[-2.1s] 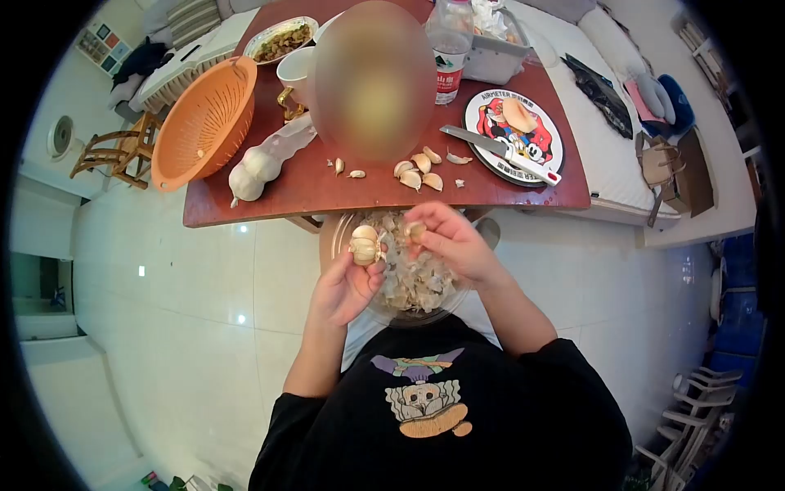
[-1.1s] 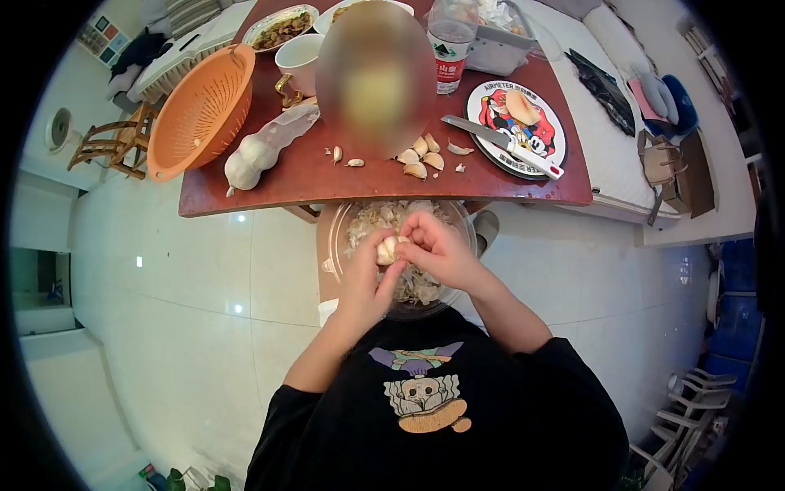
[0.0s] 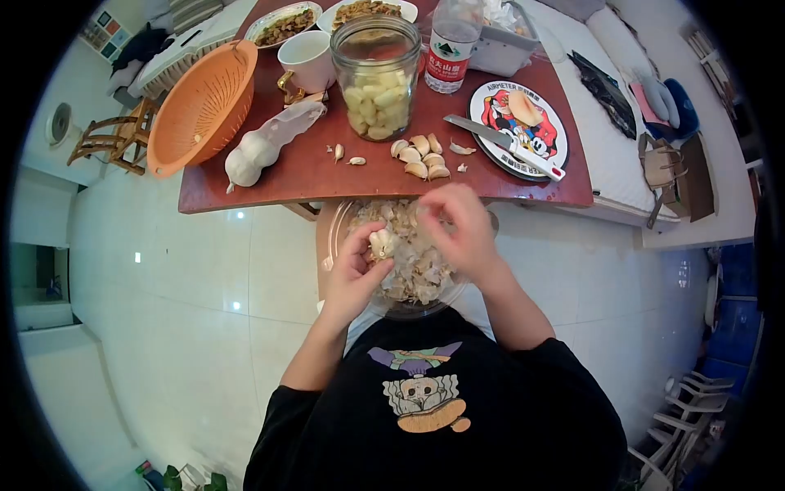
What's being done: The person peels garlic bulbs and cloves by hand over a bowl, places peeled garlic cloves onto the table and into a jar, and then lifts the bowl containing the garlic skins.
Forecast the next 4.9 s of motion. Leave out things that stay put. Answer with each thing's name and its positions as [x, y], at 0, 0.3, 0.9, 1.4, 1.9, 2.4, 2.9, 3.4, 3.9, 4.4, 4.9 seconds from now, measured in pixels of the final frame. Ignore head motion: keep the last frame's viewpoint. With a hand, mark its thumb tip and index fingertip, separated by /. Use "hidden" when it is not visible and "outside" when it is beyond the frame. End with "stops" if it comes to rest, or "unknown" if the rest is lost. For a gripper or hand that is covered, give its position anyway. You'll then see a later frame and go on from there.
partly split garlic bulb: [381, 243] [390, 245] [387, 255] [397, 263] [385, 262] [392, 274] [358, 285] [371, 291] [366, 286] [364, 289] hidden
large unpeeled garlic clove: hidden hidden hidden hidden [434, 204] [450, 180] stops
left hand: [391, 263]/[380, 222] [392, 263]/[388, 227] [384, 254]/[394, 248] [397, 264]/[404, 266] [376, 248]/[395, 254] [389, 262]/[398, 261] [358, 275]/[365, 272] [387, 295]/[378, 270] [380, 288]/[372, 258] [372, 295]/[371, 276] [375, 286]/[369, 271]
right hand: [421, 221]/[427, 206] [405, 257]/[407, 239] [396, 273]/[404, 252] [402, 258]/[406, 253] [444, 195]/[436, 196] [455, 156]/[461, 159] [417, 245]/[411, 229] [390, 253]/[392, 245] [392, 262]/[383, 232] [408, 261]/[396, 256] [414, 263]/[405, 243]

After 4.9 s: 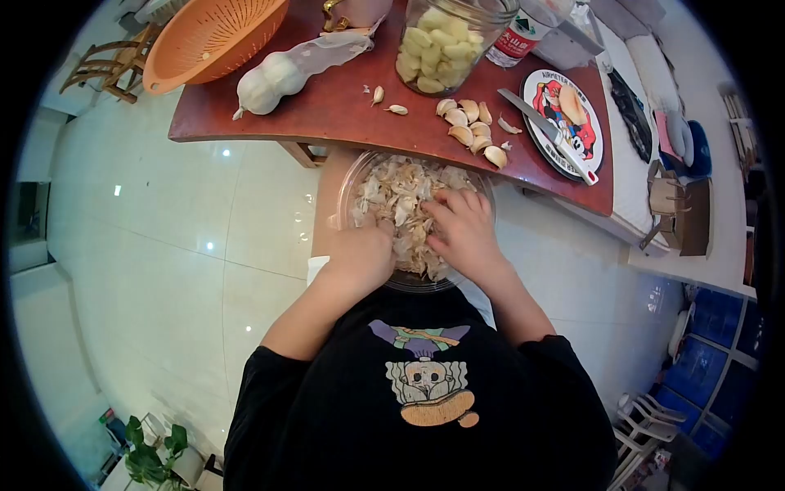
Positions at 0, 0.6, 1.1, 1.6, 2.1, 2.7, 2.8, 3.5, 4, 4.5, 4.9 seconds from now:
partly split garlic bulb: hidden hidden hidden hidden hidden hidden hidden [383, 213] [407, 211] [405, 222] [394, 219]
small thin garlic clove: hidden hidden hidden hidden hidden [405, 185] [407, 189] [403, 91] stops
left hand: [386, 251]/[382, 234] [393, 245]/[392, 224] [390, 245]/[387, 224] [386, 255]/[383, 241] [395, 252]/[392, 237] [402, 233]/[401, 216] [399, 232]/[397, 217] [371, 201]/[391, 196] [390, 204]/[410, 194] [399, 218]/[406, 220] [387, 202]/[406, 210]
right hand: [435, 235]/[431, 211] [438, 213]/[430, 191] [444, 205]/[439, 189] [417, 215]/[413, 207] [386, 195]/[384, 187] [411, 196]/[411, 183] [410, 197]/[413, 184] [418, 172]/[421, 159] [425, 225]/[424, 204] [412, 235]/[419, 218] [465, 176]/[447, 184]

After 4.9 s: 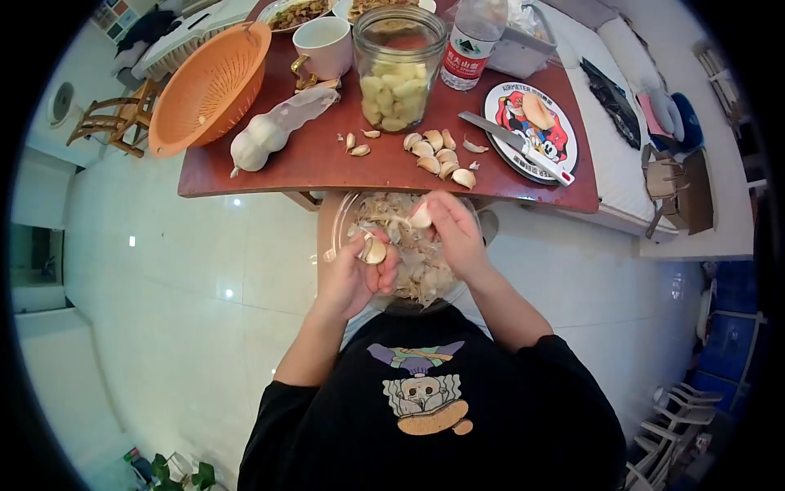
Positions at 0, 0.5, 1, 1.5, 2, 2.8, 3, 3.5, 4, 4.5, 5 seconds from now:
partly split garlic bulb: [373, 249] [382, 272] [387, 269] [378, 251] [380, 248] [391, 252] [381, 247] [396, 246] [395, 242] [405, 251] [392, 250]
pale unpeeled garlic clove: [421, 216] [405, 248] [421, 219] [403, 160] stops
unpeeled garlic clove: hidden hidden hidden hidden hidden [410, 232] [421, 226] [432, 145] stops
left hand: [364, 235]/[383, 240] [387, 244]/[398, 268] [396, 245]/[399, 263] [398, 253]/[392, 247] [369, 230]/[384, 230] [382, 234]/[391, 239] [370, 232]/[386, 230] [380, 239]/[394, 227] [379, 240]/[386, 226] [389, 246]/[398, 237] [383, 241]/[389, 235]
right hand: [432, 201]/[418, 211] [401, 254]/[401, 244] [425, 215]/[417, 213] [400, 175]/[403, 160] [391, 273]/[392, 248] [415, 221]/[403, 228] [431, 212]/[414, 219] [441, 160]/[442, 142] [410, 255]/[407, 226] [409, 239]/[409, 236] [455, 187]/[438, 197]

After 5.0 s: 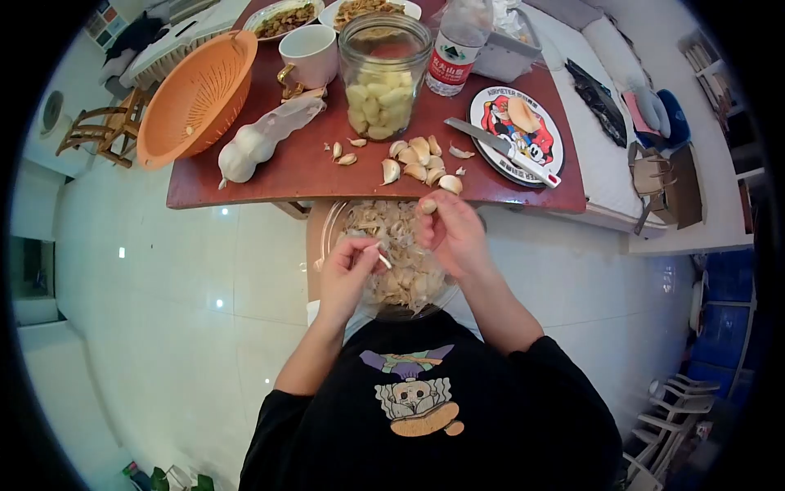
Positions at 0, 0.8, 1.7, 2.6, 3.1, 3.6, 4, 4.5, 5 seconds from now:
left hand: [372, 249]/[377, 243] [384, 256]/[381, 252] [336, 262]/[386, 249] [247, 400]/[296, 388] unknown
right hand: [442, 194]/[425, 204] [417, 251]/[418, 243] [401, 291]/[389, 257] [456, 238]/[454, 215] unknown

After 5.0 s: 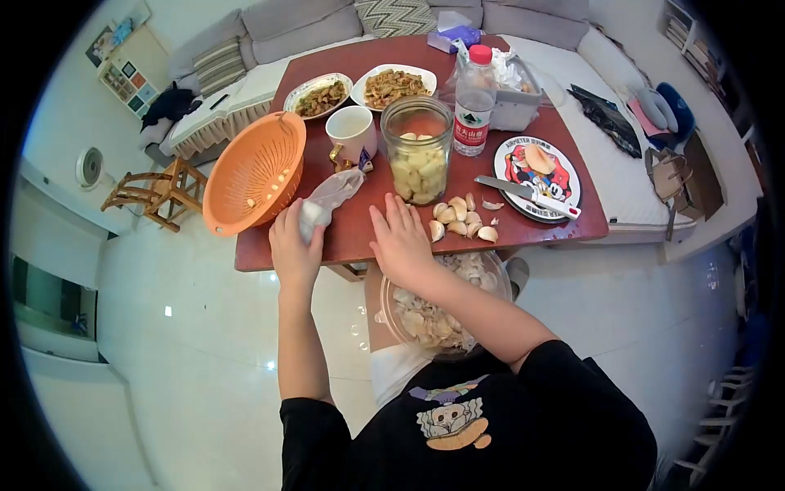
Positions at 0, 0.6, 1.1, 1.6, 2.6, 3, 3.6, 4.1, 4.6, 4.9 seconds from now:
whole white garlic bulb: [314, 215] [307, 222] [318, 218] [315, 215] [344, 204] [430, 285] [441, 301] [442, 312] [435, 301] [437, 304]
white mesh bag of garlic: [324, 204] [316, 211] [313, 221] [310, 219] [321, 216] stops
left hand: [319, 228]/[300, 201] [314, 237]/[290, 211] [310, 233]/[296, 221] [310, 230]/[300, 225] [316, 219]/[309, 203] [354, 262]/[346, 242] [444, 315]/[438, 294] [442, 323]/[439, 293] [439, 317]/[426, 289] [442, 315]/[436, 289]
right hand: [375, 244]/[376, 207] [365, 228]/[359, 207] [338, 207]/[333, 208] [326, 214]/[328, 205] [348, 222]/[353, 191] [438, 290]/[435, 259] [439, 302]/[443, 282] [450, 286]/[453, 287] [467, 294]/[462, 270] [454, 306]/[455, 288]

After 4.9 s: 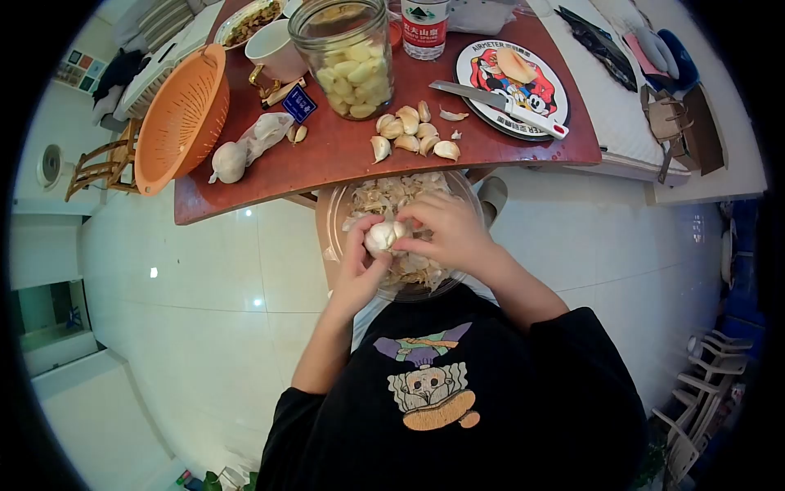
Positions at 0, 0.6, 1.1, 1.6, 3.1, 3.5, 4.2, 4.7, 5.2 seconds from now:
whole white garlic bulb: [386, 238] [394, 255] [375, 240] [384, 236] [378, 236] [373, 226] [377, 235] [370, 229] [376, 234]
unpeeled garlic clove: hidden hidden [409, 211] [445, 122] [435, 121] stops
left hand: [392, 253]/[384, 220] [393, 252]/[396, 233] [362, 237]/[369, 211] [376, 246]/[378, 214] [364, 236]/[371, 215] [368, 237]/[362, 209] [375, 238]/[369, 218] [368, 238]/[356, 216] [380, 247]/[362, 219]
right hand: [404, 242]/[404, 220] [404, 234]/[407, 229] [411, 218]/[398, 208] [455, 131]/[455, 114] [467, 140]/[468, 121] [444, 188]/[448, 178] [395, 250]/[399, 238] [411, 238]/[413, 227] [395, 251]/[404, 221]

